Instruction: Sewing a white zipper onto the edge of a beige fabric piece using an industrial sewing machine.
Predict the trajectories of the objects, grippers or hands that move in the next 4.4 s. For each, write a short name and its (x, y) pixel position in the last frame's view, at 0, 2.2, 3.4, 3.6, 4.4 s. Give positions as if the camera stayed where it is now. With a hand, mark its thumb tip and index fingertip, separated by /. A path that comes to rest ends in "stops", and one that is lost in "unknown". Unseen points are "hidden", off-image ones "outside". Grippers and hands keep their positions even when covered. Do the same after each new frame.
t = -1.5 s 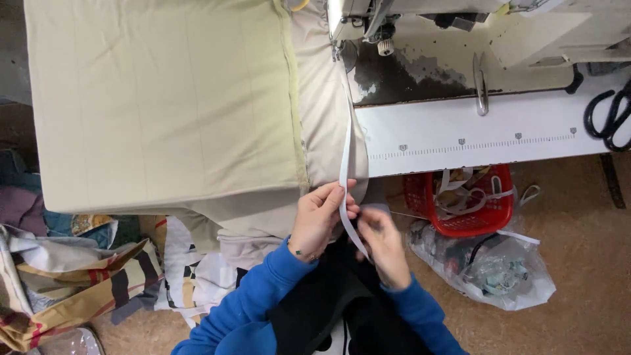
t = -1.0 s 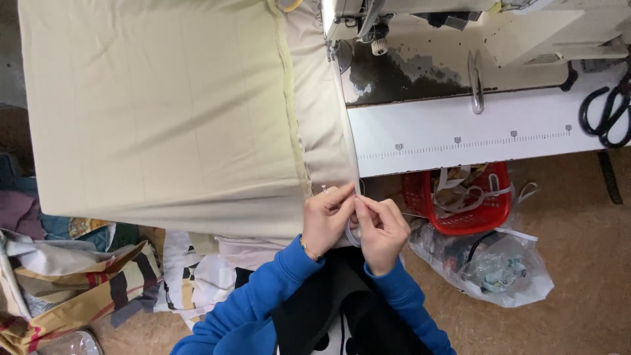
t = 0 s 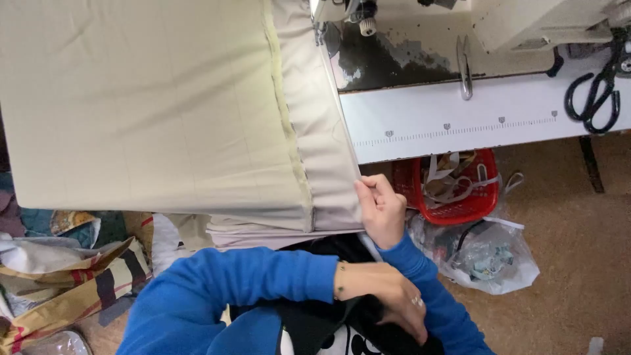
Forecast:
large beige fabric piece: (182, 113) (242, 87) (270, 140) (197, 110) (184, 105)
white zipper tape: (369, 246) hidden hidden hidden (339, 146)
right hand: (358, 182)/(361, 188) (333, 95)/(326, 66) unknown

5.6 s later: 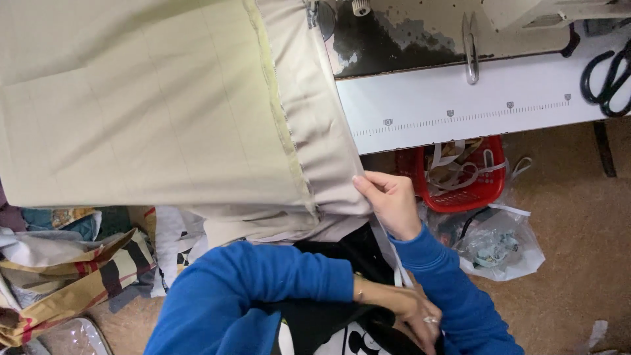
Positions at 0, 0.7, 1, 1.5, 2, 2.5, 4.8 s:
large beige fabric piece: (182, 108) (171, 94) (176, 94) (177, 92) (157, 94) (172, 97) (159, 58)
left hand: (423, 348)/(422, 335) (324, 69)/(312, 75) (347, 184)/(357, 176) (333, 143)/(350, 126) (286, 14)/outside (334, 134)/(339, 129) (65, 81)/(0, 66)
right hand: (355, 183)/(353, 194) (360, 195)/(357, 184) (362, 192)/(357, 181) (363, 191)/(367, 173) (355, 193)/(351, 176) (360, 197)/(356, 182) (265, 182)/(254, 164)

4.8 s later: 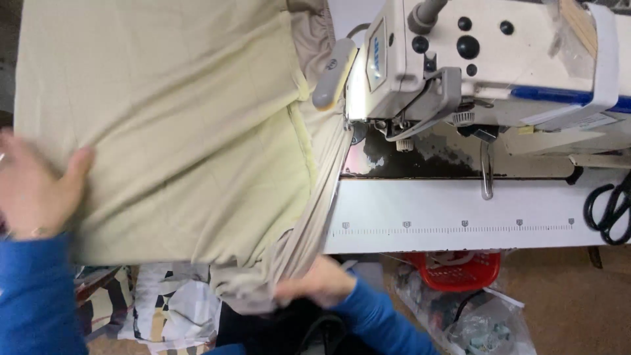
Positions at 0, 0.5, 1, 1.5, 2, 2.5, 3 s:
large beige fabric piece: (192, 143) (260, 162) (203, 179) (201, 184) (195, 188) (205, 186) (197, 192)
white zipper tape: hidden hidden (372, 260) (350, 253) (361, 279) (387, 344) outside
left hand: (93, 147)/(34, 129) outside unknown

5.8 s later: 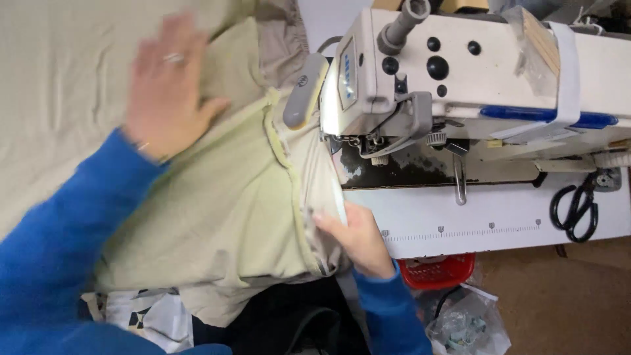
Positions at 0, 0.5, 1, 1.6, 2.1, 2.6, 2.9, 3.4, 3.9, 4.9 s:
large beige fabric piece: (192, 173) (212, 172) (186, 187) (179, 206) (182, 210) (186, 209) (187, 220) (174, 210) (187, 213) (189, 219)
white zipper tape: (340, 205) (408, 234) (370, 268) (336, 254) (338, 317) (355, 330) hidden hidden hidden hidden
left hand: (227, 103)/(198, 38) outside unknown
right hand: (316, 221)/(313, 212) outside outside/(371, 329) (349, 286)/(350, 265) (346, 290)/(349, 292) (350, 290)/(352, 284) (362, 300)/(359, 289) (364, 310)/(361, 299) (363, 308)/(361, 297) (363, 308)/(362, 293)

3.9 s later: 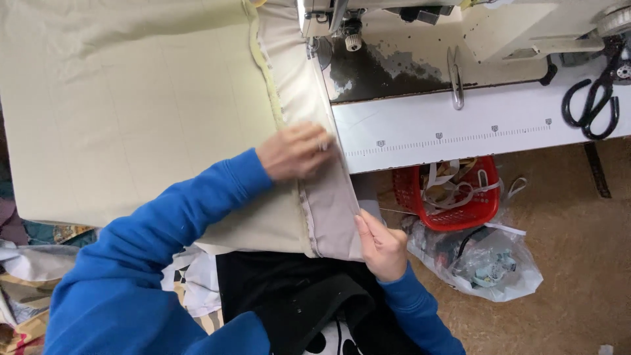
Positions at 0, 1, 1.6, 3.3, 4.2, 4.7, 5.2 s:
large beige fabric piece: (177, 118) (180, 126) (171, 126) (195, 79) (226, 123) (177, 100) (184, 116)
white zipper tape: hidden hidden hidden hidden hidden (366, 182) (335, 163)
left hand: (334, 150)/(333, 146) (319, 116)/(321, 109) (300, 118)/(312, 118) outside outside (183, 101)/(187, 100) (334, 193)/(335, 179)
right hand: (361, 221)/(358, 211) (362, 222)/(359, 209) (354, 222)/(347, 205) (308, 107)/(315, 75) unknown

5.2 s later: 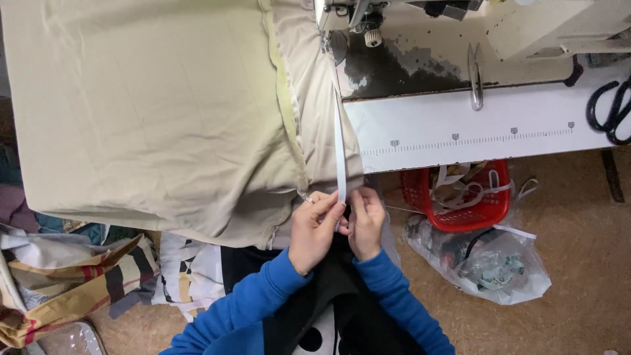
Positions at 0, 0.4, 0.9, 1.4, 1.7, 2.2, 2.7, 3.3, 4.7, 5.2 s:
large beige fabric piece: (187, 123) (187, 129) (189, 131) (183, 128) (182, 121) (186, 123) (192, 128) (195, 125) (227, 109) (230, 87)
white zipper tape: (341, 173) (354, 238) (381, 255) (369, 270) hidden hidden hidden hidden hidden hidden
left hand: (339, 204)/(341, 189) (355, 218)/(357, 202) (399, 326)/(408, 330) (384, 177)/(389, 176) (328, 106)/(334, 101) (325, 123)/(330, 115) (333, 168)/(345, 161) (339, 155)/(348, 142) outside unknown
right hand: (356, 194)/(355, 191) (369, 208)/(363, 204) (363, 211)/(362, 201) (376, 210)/(371, 200) (372, 216)/(369, 204) (371, 218)/(366, 198) (372, 221)/(365, 203) (375, 223)/(368, 205) (333, 195)/(329, 178) (324, 130)/(320, 95)

